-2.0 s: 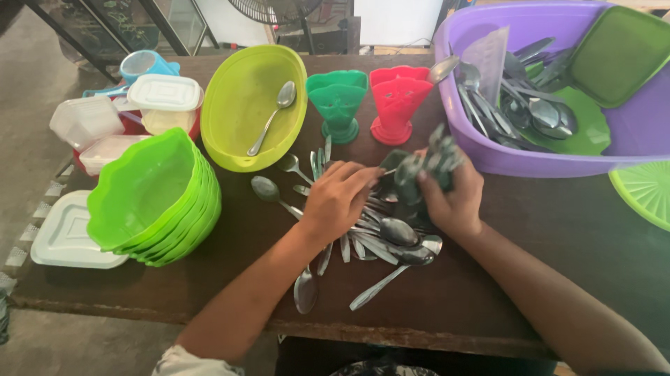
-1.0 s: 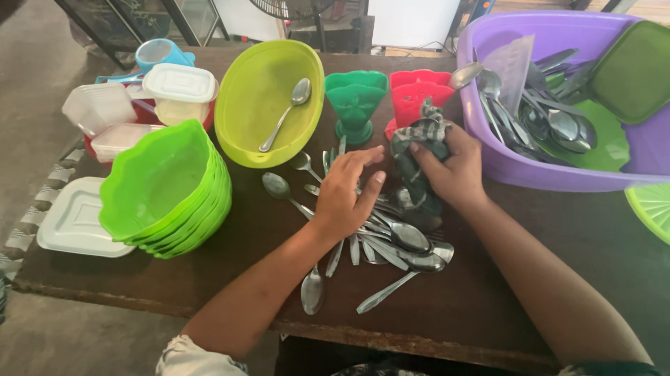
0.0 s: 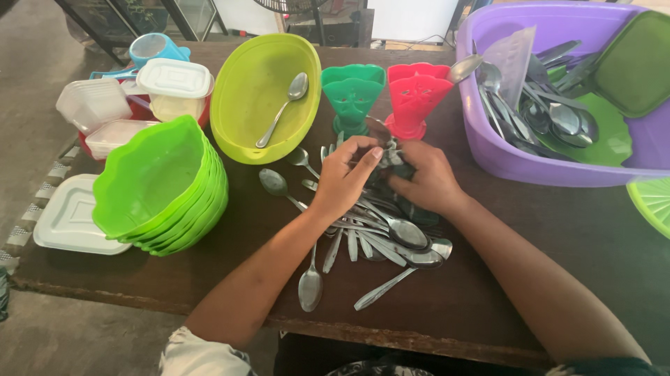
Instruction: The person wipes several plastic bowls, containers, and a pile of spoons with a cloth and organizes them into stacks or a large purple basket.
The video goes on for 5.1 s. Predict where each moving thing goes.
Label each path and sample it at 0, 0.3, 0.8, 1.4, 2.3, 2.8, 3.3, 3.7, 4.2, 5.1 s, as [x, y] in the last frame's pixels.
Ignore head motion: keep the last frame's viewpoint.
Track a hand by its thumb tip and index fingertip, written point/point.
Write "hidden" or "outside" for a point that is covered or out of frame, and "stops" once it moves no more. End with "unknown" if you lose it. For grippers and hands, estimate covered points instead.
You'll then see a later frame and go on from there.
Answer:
dark checkered cloth: [400, 178] [391, 179] [391, 179] [391, 179] [375, 181] [312, 172] [402, 157] [415, 163] stops
metal spoon: [381, 144] [350, 135] [324, 129] [337, 131] [281, 95] [277, 98] stops
metal spoon: hidden hidden hidden hidden hidden hidden hidden hidden [339, 164] [338, 145]
left hand: [377, 153]/[380, 147] [361, 143]/[360, 140] [324, 132]/[324, 127] [340, 143]/[340, 139] [270, 129]/[266, 98] [271, 115]/[263, 92] [325, 153]/[323, 148] [346, 171]/[347, 158] [344, 163]/[338, 157] [337, 141]/[320, 116]
right hand: [392, 178]/[390, 151] [387, 185]/[398, 167] [386, 184]/[396, 168] [385, 184]/[392, 167] [376, 187]/[381, 166] [322, 184]/[317, 156] [406, 164]/[410, 138] [413, 168]/[421, 151] [415, 170]/[425, 154] [415, 170]/[428, 156]

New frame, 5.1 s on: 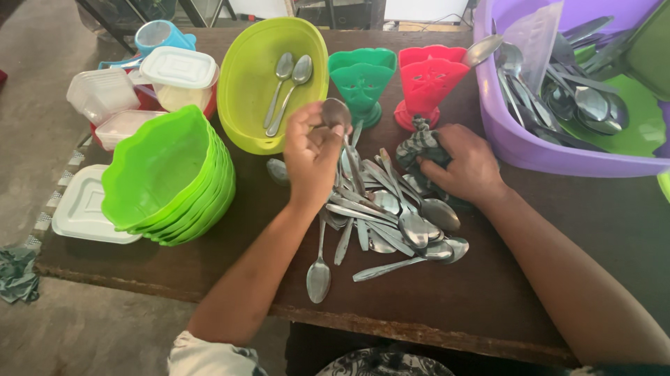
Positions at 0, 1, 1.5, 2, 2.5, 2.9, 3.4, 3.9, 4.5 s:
metal spoon: [341, 136] [359, 131] [361, 135] [361, 135] [366, 138] [367, 136] [382, 159] [388, 163] [383, 161]
left hand: [340, 131]/[322, 105] [358, 141]/[363, 130] [361, 142]/[366, 135] [357, 147]/[359, 135] [360, 151]/[363, 140] [359, 152]/[362, 138] [376, 169]/[381, 154] [379, 181]/[384, 166] [382, 181]/[388, 159]
right hand: [422, 161]/[436, 146] [422, 162]/[436, 147] [422, 162]/[435, 147] [421, 161]/[435, 147] [421, 161]/[435, 146] [421, 162]/[435, 146] [415, 158]/[446, 118] [411, 168]/[416, 142] [409, 173]/[412, 149]

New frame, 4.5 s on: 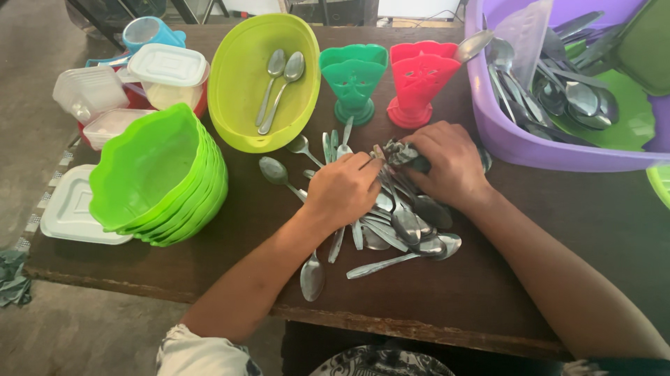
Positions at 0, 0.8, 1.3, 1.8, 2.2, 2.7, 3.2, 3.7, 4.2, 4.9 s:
dark checkered cloth: [410, 157] [431, 144] [426, 151] [433, 149] [433, 149] [430, 154] [429, 142] [428, 140] [428, 140] [419, 156]
metal spoon: [377, 158] [361, 145] [375, 149] [376, 151] [377, 149] [381, 150] [371, 149] [363, 142] [365, 142] [382, 163]
left hand: [376, 178]/[381, 156] [352, 154]/[358, 141] [367, 164]/[374, 148] [369, 168]/[375, 148] [369, 162]/[374, 147] [374, 164]/[380, 148] [364, 160]/[368, 146] [356, 154]/[360, 142] [357, 154]/[361, 143] [383, 167]/[381, 159]
right hand: [404, 169]/[406, 145] [415, 144]/[434, 120] [414, 158]/[403, 137] [417, 153]/[410, 130] [419, 154]/[414, 134] [413, 164]/[404, 146] [423, 150]/[419, 128] [426, 143]/[425, 124] [426, 145]/[426, 124] [417, 157]/[411, 141]

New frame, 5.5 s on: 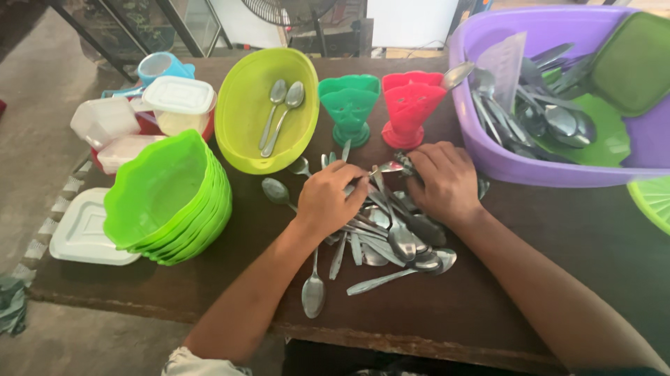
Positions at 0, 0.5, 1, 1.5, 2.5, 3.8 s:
dark checkered cloth: [415, 167] [411, 170] [426, 167] [418, 168] [417, 171] [423, 191]
metal spoon: [371, 173] [373, 176] [345, 153] [351, 162] [357, 166] [401, 156]
left hand: [366, 181]/[365, 176] [368, 185]/[368, 178] [339, 159]/[338, 156] [347, 169]/[346, 161] [351, 174]/[350, 165] [385, 173]/[391, 158]
right hand: [412, 175]/[410, 157] [406, 180]/[403, 158] [424, 163]/[428, 156] [418, 165]/[421, 156] [417, 169]/[418, 158] [412, 159]/[432, 120]

